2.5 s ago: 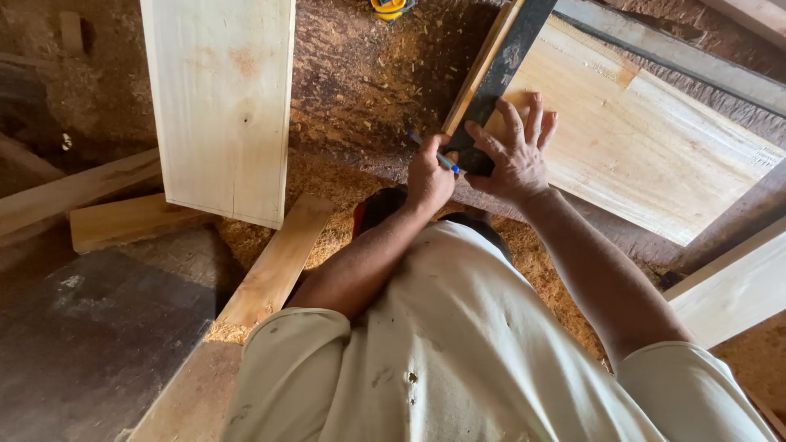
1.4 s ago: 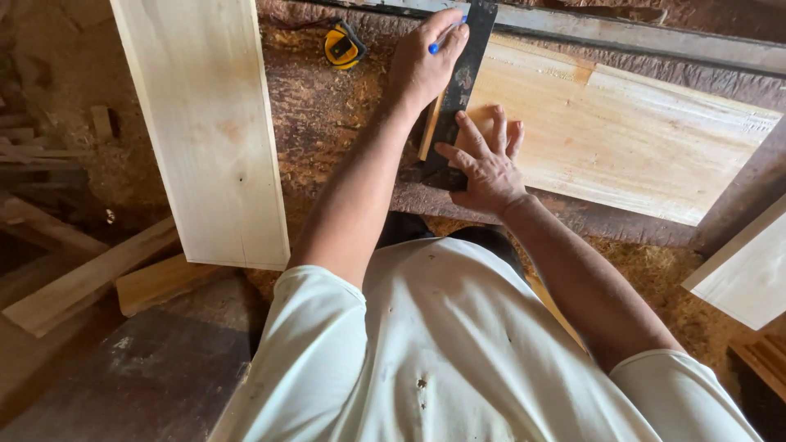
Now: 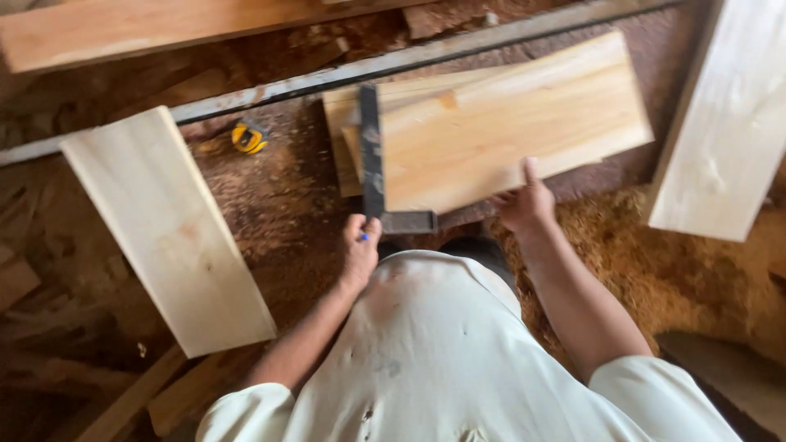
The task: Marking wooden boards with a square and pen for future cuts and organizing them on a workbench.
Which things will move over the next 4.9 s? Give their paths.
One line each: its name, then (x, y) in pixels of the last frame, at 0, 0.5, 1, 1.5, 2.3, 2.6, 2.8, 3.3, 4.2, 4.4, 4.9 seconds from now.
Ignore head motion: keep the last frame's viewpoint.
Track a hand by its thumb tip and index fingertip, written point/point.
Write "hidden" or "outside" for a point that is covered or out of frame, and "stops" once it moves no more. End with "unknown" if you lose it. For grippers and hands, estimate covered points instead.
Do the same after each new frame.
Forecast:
black metal try square: (373, 166) (254, 159) (247, 201) (317, 192) (344, 154) (344, 153) (344, 154) (340, 148) (341, 154) stops
blue-capped ballpoint pen: (364, 237) (247, 244) (254, 292) (235, 281) (330, 233) (329, 232) (327, 232) (285, 150) (311, 140) (336, 222) (310, 223)
short pale board with orange patch: (497, 126) (578, 95) (456, 144) stops
left hand: (372, 217)/(370, 220) (258, 221)/(263, 212) (260, 269)/(266, 263) (257, 263)/(250, 253) (341, 226)/(334, 216) (338, 226)/(336, 217) (340, 227)/(334, 217) (289, 131)/(295, 123) (315, 128)/(315, 117) (336, 230)/(337, 230) (305, 231)/(295, 209)
right hand: (528, 153)/(516, 178) (656, 189)/(631, 134) (405, 134)/(404, 98) (354, 178)/(349, 150) (336, 122)/(329, 93) (337, 122)/(330, 93) (340, 123)/(324, 85) (338, 209)/(329, 133) (338, 208)/(327, 128) (337, 211)/(327, 130) (340, 212)/(331, 135)

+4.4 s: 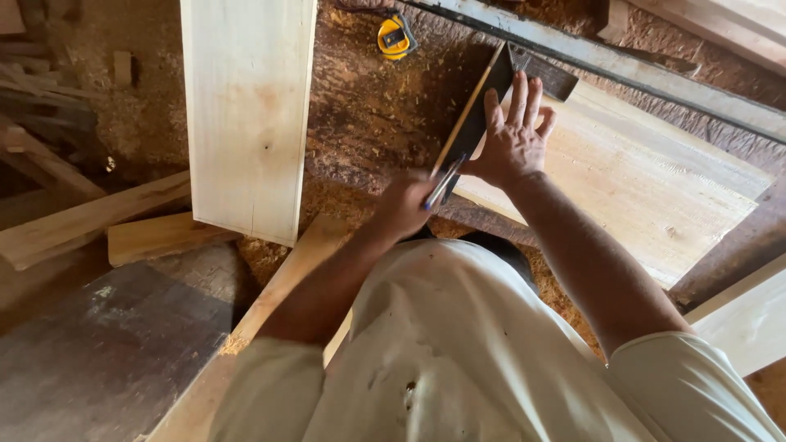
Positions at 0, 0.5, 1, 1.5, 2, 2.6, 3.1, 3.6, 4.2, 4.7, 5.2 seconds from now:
black metal try square: (483, 113) (480, 117) (482, 121) (439, 154) (383, 123) stops
blue-capped ballpoint pen: (443, 184) (406, 165) (395, 128) (383, 86) (361, 166) (432, 162) (230, 321) (325, 231) (436, 125) (492, 130) (525, 160)
short pale board with orange patch: (594, 172) (594, 172) (594, 172) (594, 172) (594, 172) (562, 181) (269, 197) (260, 87) (245, 87) stops
long pale board with rough edge: (743, 319) (743, 319) (743, 319) (743, 319) (743, 319) (743, 319) (743, 319) (743, 319) (743, 319) outside outside
left hand: (439, 192)/(439, 193) (398, 170)/(398, 141) (438, 107)/(422, 133) (409, 97)/(402, 112) (374, 148)/(379, 144) (437, 154)/(426, 157) (224, 303)/(235, 308) (266, 226)/(257, 217) (456, 126)/(443, 97) (507, 128)/(484, 111) (542, 158)/(526, 140)
right hand: (450, 173)/(493, 86) (451, 176)/(493, 93) (497, 114)/(529, 50) (471, 154)/(476, 103) (440, 133)/(457, 88) (682, 225)/(680, 260) (306, 97)/(297, 47) (378, 175)/(373, 140) (623, 271)/(639, 254) outside outside

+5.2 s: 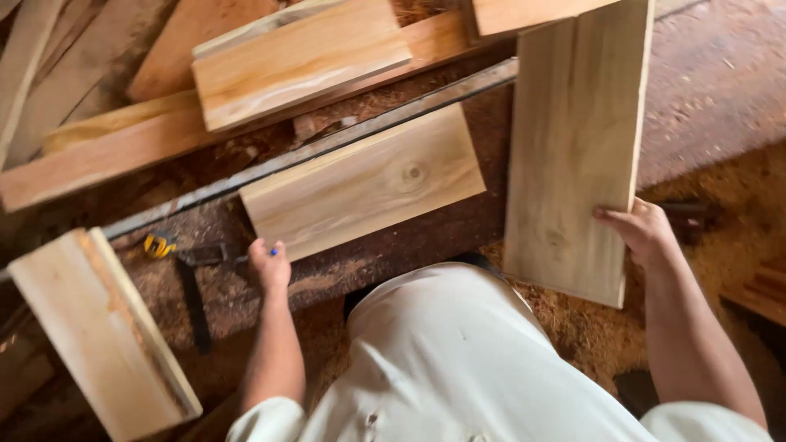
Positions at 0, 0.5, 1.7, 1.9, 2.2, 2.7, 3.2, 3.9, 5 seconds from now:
blue-capped ballpoint pen: (270, 252) (283, 280) (238, 279) (242, 276) (244, 271) (257, 273) (258, 277) hidden (248, 292)
long pale board with rough edge: (577, 147) (588, 178) (374, 222) (379, 224) (384, 224) (366, 224) (362, 228) (387, 226) (386, 221)
left hand: (278, 243)/(262, 240) (287, 270)/(281, 267) (251, 285)/(247, 260) (253, 274)/(254, 261) (271, 264)/(256, 252) (275, 263)/(262, 253) (270, 269)/(261, 258) (277, 268)/(268, 257) (250, 278)/(246, 267)
right hand: (594, 215)/(604, 202) (590, 187)/(618, 196) (364, 235)/(368, 220) (359, 241)/(364, 225) (361, 248)/(362, 228) (512, 174)/(504, 180) (500, 167)/(482, 169) (494, 177)/(471, 178) (510, 177)/(496, 175)

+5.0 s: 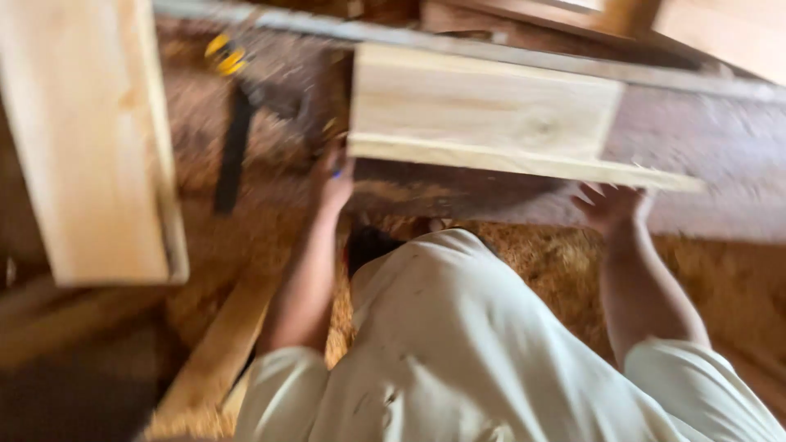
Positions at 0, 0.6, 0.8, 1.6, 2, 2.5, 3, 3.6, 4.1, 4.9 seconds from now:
blue-capped ballpoint pen: (336, 165) (347, 169) (337, 164) (321, 183) (333, 169) (340, 167) (345, 178) (501, 195) (593, 208) (576, 209)
long pale board with rough edge: (522, 163) (503, 171) (496, 168) (509, 166) stops
left hand: (349, 151)/(348, 136) (362, 161)/(352, 134) (355, 158)/(346, 132) (339, 172)/(339, 171) (348, 158)/(350, 154) (351, 158)/(353, 152) (358, 159)/(357, 153) (519, 197)/(518, 187) (613, 199)/(604, 193) (588, 199)/(588, 193)
right hand: (641, 180)/(612, 173) (612, 174)/(613, 172) (633, 169)/(615, 169) (541, 244)/(544, 258) (548, 240)/(550, 236) (550, 243)/(546, 237) (542, 243)/(540, 237) (550, 249)/(551, 246) (574, 300)/(571, 298) (595, 273)/(591, 270)

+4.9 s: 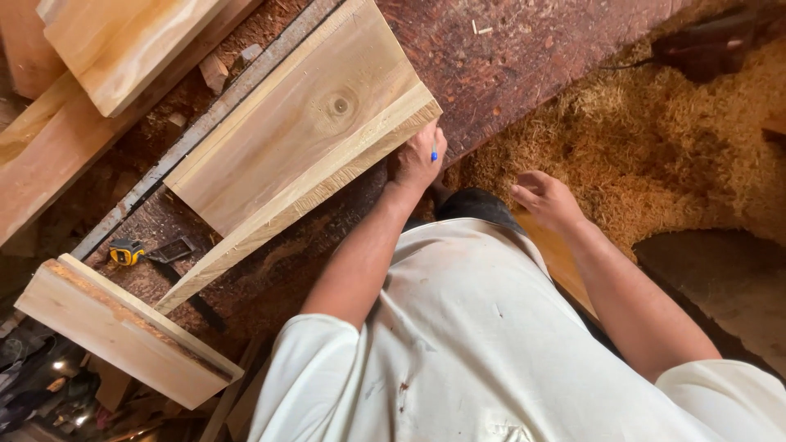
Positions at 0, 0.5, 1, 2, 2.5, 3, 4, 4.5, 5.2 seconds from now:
black metal try square: (178, 280) (178, 280) (178, 280) (212, 256) (247, 176) (241, 186) stops
blue-capped ballpoint pen: (434, 150) (332, 256) (238, 289) (124, 313) (259, 261) (246, 266) (243, 269) (139, 232) (140, 250)
long pale board with rough edge: (309, 194) (282, 197) (507, 66) (389, 196) stops
left hand: (436, 133)/(437, 122) (345, 243)/(342, 232) (231, 285)/(227, 285) (141, 303)/(129, 312) (261, 256)/(251, 252) (256, 266)/(241, 253) (252, 268)/(238, 257) (133, 229)/(134, 213) (137, 247)/(139, 233)
right hand: (507, 192)/(517, 181) (398, 137)/(393, 89) (606, 103)/(629, 96) (210, 335)/(208, 309) (271, 268)/(217, 249) (252, 259)/(209, 254) (251, 262)/(206, 256) (258, 260)/(200, 254) (257, 259)/(214, 248)

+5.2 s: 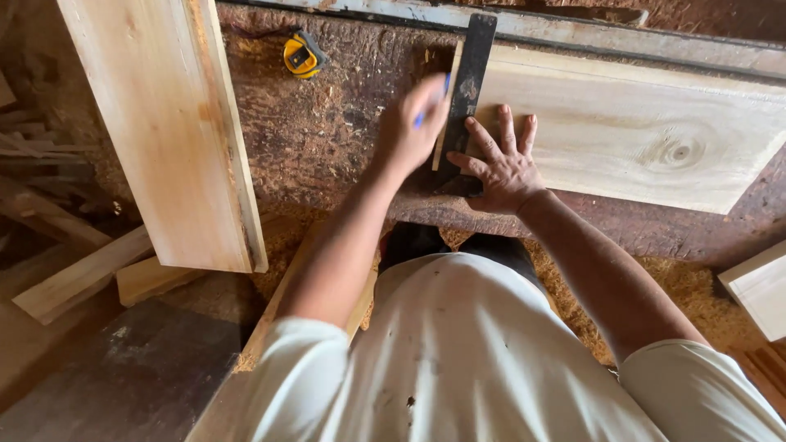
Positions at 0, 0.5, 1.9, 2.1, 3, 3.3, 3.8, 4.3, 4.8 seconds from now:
black metal try square: (465, 98) (465, 98) (542, 143) (480, 99) (597, 97) (582, 70) (581, 74) (580, 75) (566, 82)
blue-capped ballpoint pen: (431, 103) (415, 214) (463, 179) (416, 161) (475, 113) (485, 111) (483, 111) (476, 115) (608, 12)
short pale board with round knot: (612, 125) (612, 125) (688, 220) (634, 214) (674, 158) stops
left hand: (442, 101)/(449, 85) (433, 214)/(429, 207) (485, 178)/(481, 181) (441, 149)/(440, 151) (502, 117)/(501, 102) (505, 124)/(508, 101) (498, 123)/(507, 103) (491, 130)/(499, 107) (634, 9)/outside
right hand: (472, 200)/(447, 154) (471, 198)/(446, 153) (683, 282)/(660, 301) (671, 247)/(679, 264) (636, 83)/(677, 42) (622, 53)/(657, 20) (628, 55)/(657, 24) (617, 63)/(665, 26) (526, 117)/(588, 63)

